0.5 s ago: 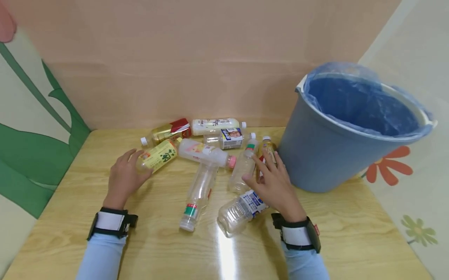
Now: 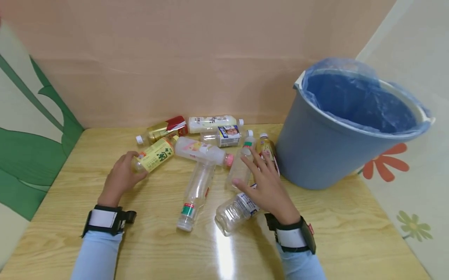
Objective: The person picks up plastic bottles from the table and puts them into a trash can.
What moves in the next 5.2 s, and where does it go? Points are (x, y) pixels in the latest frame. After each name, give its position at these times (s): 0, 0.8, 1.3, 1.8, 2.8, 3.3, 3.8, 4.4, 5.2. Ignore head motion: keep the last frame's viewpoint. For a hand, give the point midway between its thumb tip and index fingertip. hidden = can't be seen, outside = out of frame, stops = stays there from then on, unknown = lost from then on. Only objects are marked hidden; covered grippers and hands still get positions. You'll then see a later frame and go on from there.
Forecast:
yellow-labeled tea bottle with yellow cap: (155, 156) (166, 154) (200, 185) (220, 175) (380, 106) hidden hidden hidden hidden
clear bottle with blue, white and orange label: (240, 208) (240, 208) (240, 208) (240, 208) (240, 208) (240, 208) (240, 208) (240, 208) (247, 202)
left hand: (153, 164) (154, 164) (183, 191) (192, 188) (236, 217) (222, 204) (194, 186) (157, 167) (160, 166)
right hand: (250, 168) (260, 164) (250, 182) (274, 178) (443, 106) (413, 115) (319, 136) (246, 189) (234, 221)

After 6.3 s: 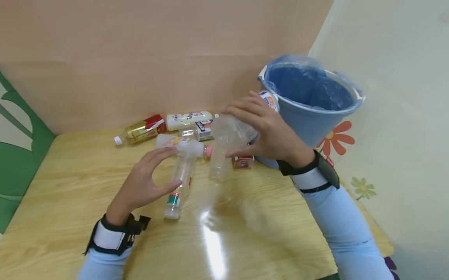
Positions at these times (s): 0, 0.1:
clear bottle with blue, white and orange label: (244, 121) (252, 107)
left hand: (190, 169) (200, 172)
right hand: (237, 136) (249, 118)

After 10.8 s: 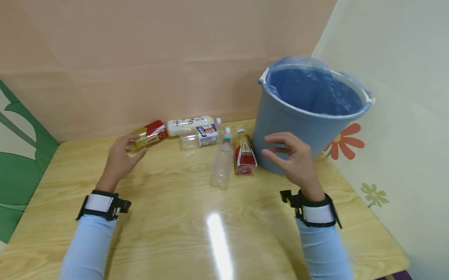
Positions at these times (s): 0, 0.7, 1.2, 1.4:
left hand: (155, 144) (136, 147) (131, 148) (128, 144)
right hand: (277, 148) (234, 167) (239, 166) (242, 164)

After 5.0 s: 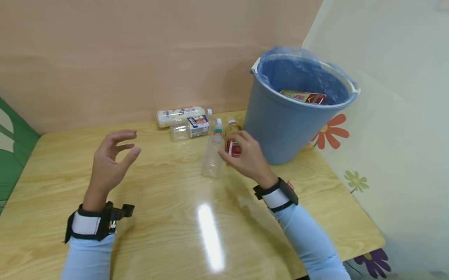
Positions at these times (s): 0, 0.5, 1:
left hand: (148, 143) (128, 135) (129, 135)
right hand: (235, 146) (216, 154) (216, 157)

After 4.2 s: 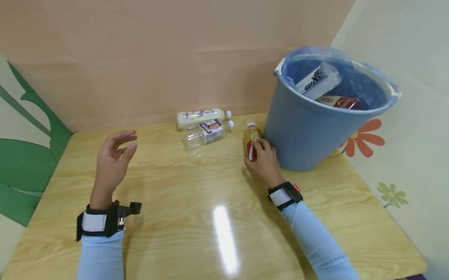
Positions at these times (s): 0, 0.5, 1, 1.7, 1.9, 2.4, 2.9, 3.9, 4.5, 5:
gold and red bottle with white cap: (253, 145) (251, 144) (256, 119) (390, 74) (391, 78) (350, 94) stops
clear bottle with blue portrait label: (206, 134) (206, 134) (206, 134) (206, 134) (206, 134) (206, 134) (206, 134) (210, 131) (215, 177) (216, 169)
left hand: (145, 138) (148, 138) (179, 148) (219, 170) (220, 171) (204, 152) (200, 136) (198, 140) (193, 183) (188, 174)
right hand: (260, 151) (261, 146) (274, 127) (421, 75) (422, 77) (379, 111) (303, 145) (286, 155) (270, 174) (276, 167)

